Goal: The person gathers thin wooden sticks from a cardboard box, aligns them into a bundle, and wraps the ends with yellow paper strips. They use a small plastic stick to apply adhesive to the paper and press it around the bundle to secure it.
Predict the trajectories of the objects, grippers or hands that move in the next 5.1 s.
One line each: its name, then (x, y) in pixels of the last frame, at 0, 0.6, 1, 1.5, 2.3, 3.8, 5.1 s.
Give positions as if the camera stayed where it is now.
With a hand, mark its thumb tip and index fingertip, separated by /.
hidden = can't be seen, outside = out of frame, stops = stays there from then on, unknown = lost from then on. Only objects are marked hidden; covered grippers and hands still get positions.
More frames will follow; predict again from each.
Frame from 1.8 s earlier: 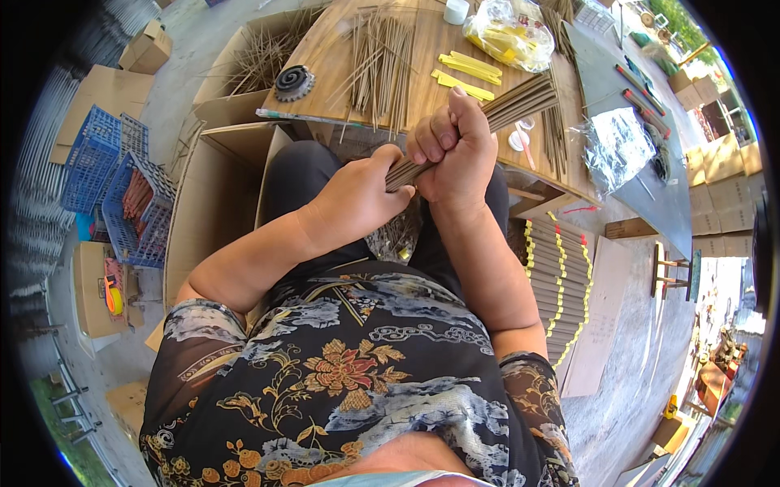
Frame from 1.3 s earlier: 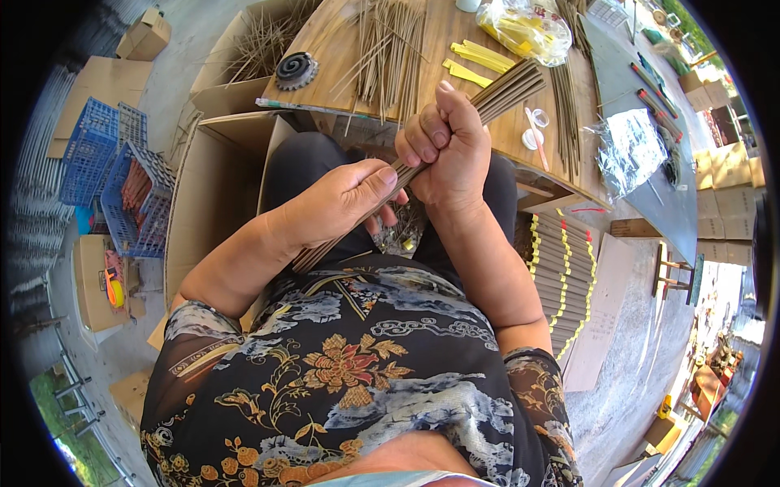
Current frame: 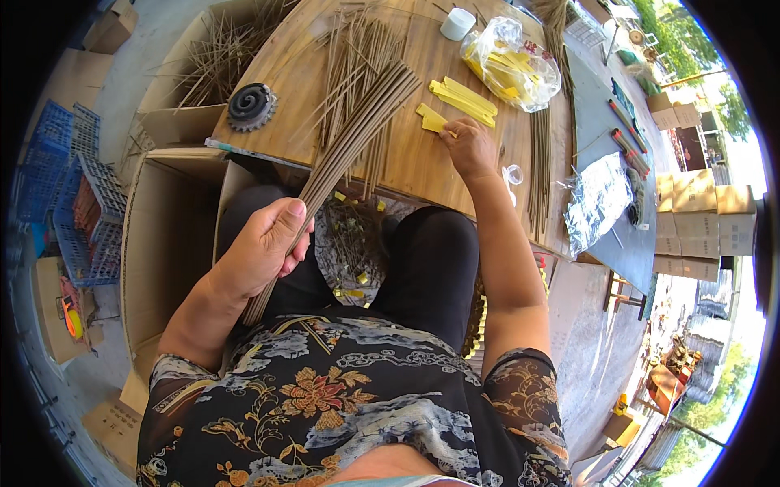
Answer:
bundle of thin wooden sticks: (323, 180) (330, 179) (330, 188) (332, 191) (336, 196) (354, 239) (389, 243)
yellow paper strip: (436, 121) (437, 118) (441, 124) (447, 132) (447, 141) (330, 262) (347, 260)
right hand: (442, 137)/(446, 128) (449, 128)/(453, 132) (439, 147)/(441, 147) (440, 146)/(443, 146) (453, 135)/(452, 132) (334, 276)/(356, 282) (359, 297)/(358, 294)

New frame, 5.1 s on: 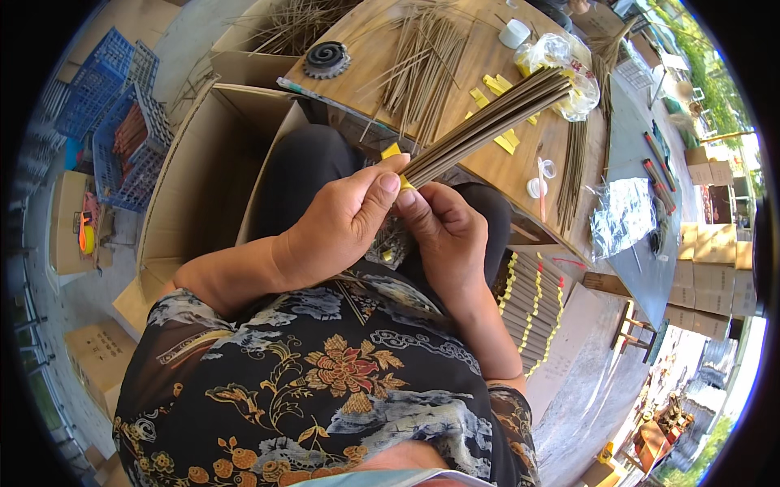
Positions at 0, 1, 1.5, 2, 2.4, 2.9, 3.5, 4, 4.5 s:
bundle of thin wooden sticks: (439, 158) (507, 301) (467, 251) (474, 260) (474, 258) (472, 245) (472, 222) (472, 207) (470, 205)
yellow paper strip: (399, 168) (420, 282) (389, 234) (393, 260) (404, 271) (413, 263) (414, 259) (420, 239) (408, 238)
left hand: (396, 182)/(404, 167) (431, 295)/(435, 310) (406, 260)/(398, 272) (415, 279)/(422, 257) (405, 274)/(429, 240) (396, 267)/(430, 228) (397, 238)/(433, 204) (406, 245)/(433, 201) (408, 265)/(437, 206)
right hand: (403, 199)/(400, 205) (418, 331)/(428, 301) (413, 259)/(421, 245) (423, 262)/(429, 250) (425, 259)/(431, 248) (431, 246)/(426, 245) (431, 242)/(430, 223) (419, 245)/(424, 213) (415, 257)/(434, 214)

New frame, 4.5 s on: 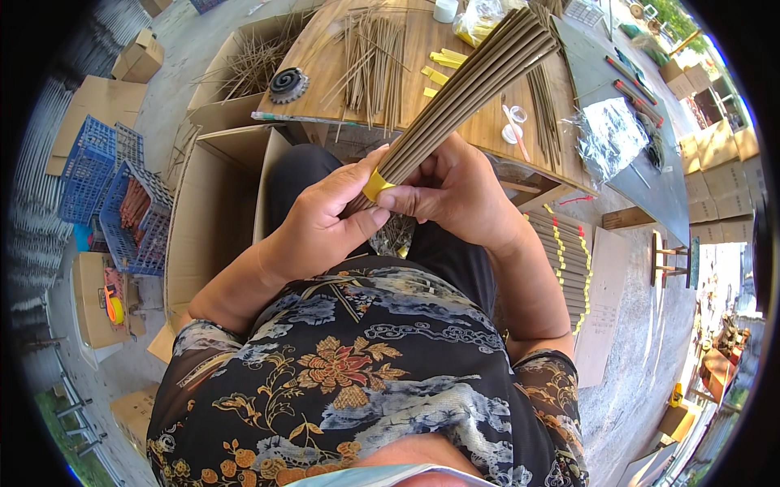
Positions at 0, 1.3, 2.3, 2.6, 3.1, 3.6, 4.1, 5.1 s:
bundle of thin wooden sticks: (420, 140) (438, 137) (428, 79) (428, 79) (436, 88) (427, 81) (407, 64) (378, 68)
yellow paper strip: (377, 186) (400, 185) (423, 116) (424, 113) (429, 121) (422, 112) (406, 92) (373, 103)
small white plastic glue stick: (516, 131) (516, 131) (507, 128) (528, 126) (519, 142) (521, 142) (486, 124) (394, 137)
left hand: (386, 211)/(393, 152) (400, 180)/(406, 189) (415, 105)/(425, 118) (417, 100)/(428, 114) (421, 109)/(431, 122) (412, 101)/(425, 113) (385, 77)/(421, 96) (345, 86)/(397, 109)
right hand: (387, 199)/(392, 159) (437, 68)/(439, 108) (518, 147)/(527, 156) (533, 147)/(530, 150) (534, 148)/(533, 155) (541, 147)/(539, 154) (510, 144)/(503, 142) (430, 152)/(423, 157)

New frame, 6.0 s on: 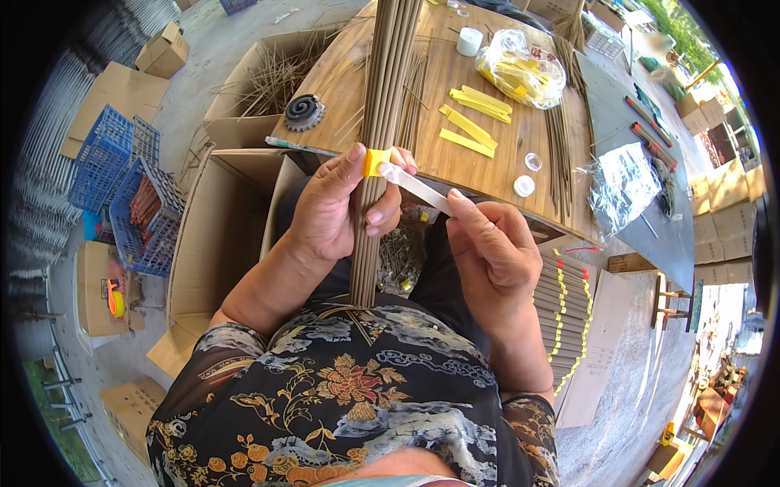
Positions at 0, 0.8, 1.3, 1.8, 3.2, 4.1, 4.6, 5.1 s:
bundle of thin wooden sticks: (380, 124) (384, 124) (386, 125) (390, 128) (427, 129) (432, 161) (429, 154) (414, 143)
yellow paper strip: (377, 162) (379, 164) (383, 165) (385, 165) (419, 160) (419, 201) (411, 202) (403, 185)
small white plastic glue stick: (417, 187) (410, 189) (417, 193) (417, 191) (527, 171) (533, 189) stops
left hand: (351, 137)/(411, 167) (353, 142)/(407, 169) (354, 143)/(408, 168) (359, 139)/(416, 164) (405, 144)/(426, 164) (390, 184)/(431, 200) (389, 176)/(433, 194) (379, 163)/(424, 176)
right hand: (451, 231)/(455, 197) (448, 229)/(449, 199) (450, 230)/(449, 208) (455, 221)/(449, 209) (528, 193)/(533, 190) (414, 216)/(405, 185) (421, 212)/(411, 190) (443, 196)/(440, 160)

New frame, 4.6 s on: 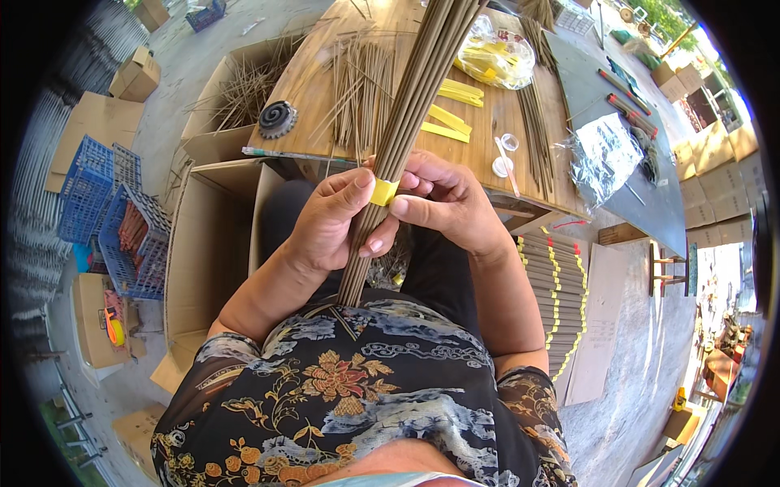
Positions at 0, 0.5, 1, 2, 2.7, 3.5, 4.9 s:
bundle of thin wooden sticks: (396, 144) (381, 135) (384, 135) (365, 128) (359, 121) (406, 122) (350, 188)
yellow paper strip: (384, 192) (374, 178) (376, 179) (362, 164) (358, 160) (412, 186) (375, 237)
left hand: (359, 170)/(405, 183) (348, 158)/(395, 167) (354, 161)/(383, 178) (335, 141)/(390, 146) (330, 142)/(382, 142) (289, 109)/(326, 64) (319, 51)/(331, 48)
right hand: (394, 201)/(383, 181) (415, 183)/(408, 148) (404, 195)/(394, 169) (388, 217)/(383, 174) (407, 190)/(411, 161) (379, 149)/(383, 156) (321, 199)/(339, 171)

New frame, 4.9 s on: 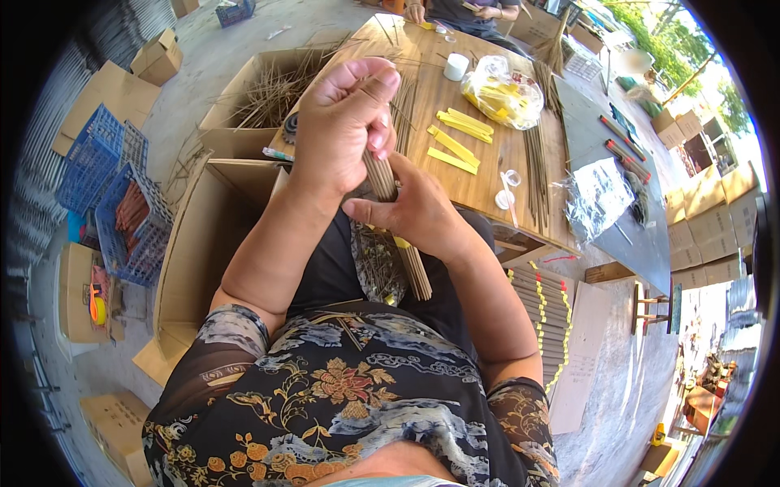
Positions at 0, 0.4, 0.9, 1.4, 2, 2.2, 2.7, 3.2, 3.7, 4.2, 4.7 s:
bundle of thin wooden sticks: (386, 195) (399, 208) (388, 212) (386, 183) (402, 141) (424, 159) (421, 213) (354, 269) (355, 275) (355, 253) (332, 230)
yellow paper strip: (402, 241) (409, 254) (399, 262) hidden hidden hidden hidden (312, 300) (317, 306) (319, 278) (304, 256)
left hand: (388, 72)/(393, 71) (315, 52)/(397, 48) (411, 100)/(418, 90) (424, 131)/(409, 108) (452, 140)/(423, 76) (443, 171)/(423, 84) (437, 227)/(441, 172) (424, 203)/(424, 234) (404, 210)/(414, 240) (392, 203)/(395, 233) (368, 178)/(374, 202)
right hand: (355, 202)/(371, 181) (357, 195)/(363, 199) (359, 207)/(359, 199) (373, 181)/(379, 155) (390, 201)/(401, 145) (438, 182)/(472, 138) (435, 186)/(447, 195) (426, 188)/(430, 203) (414, 230)/(412, 215) (399, 216)/(399, 205) (422, 183)/(441, 162)

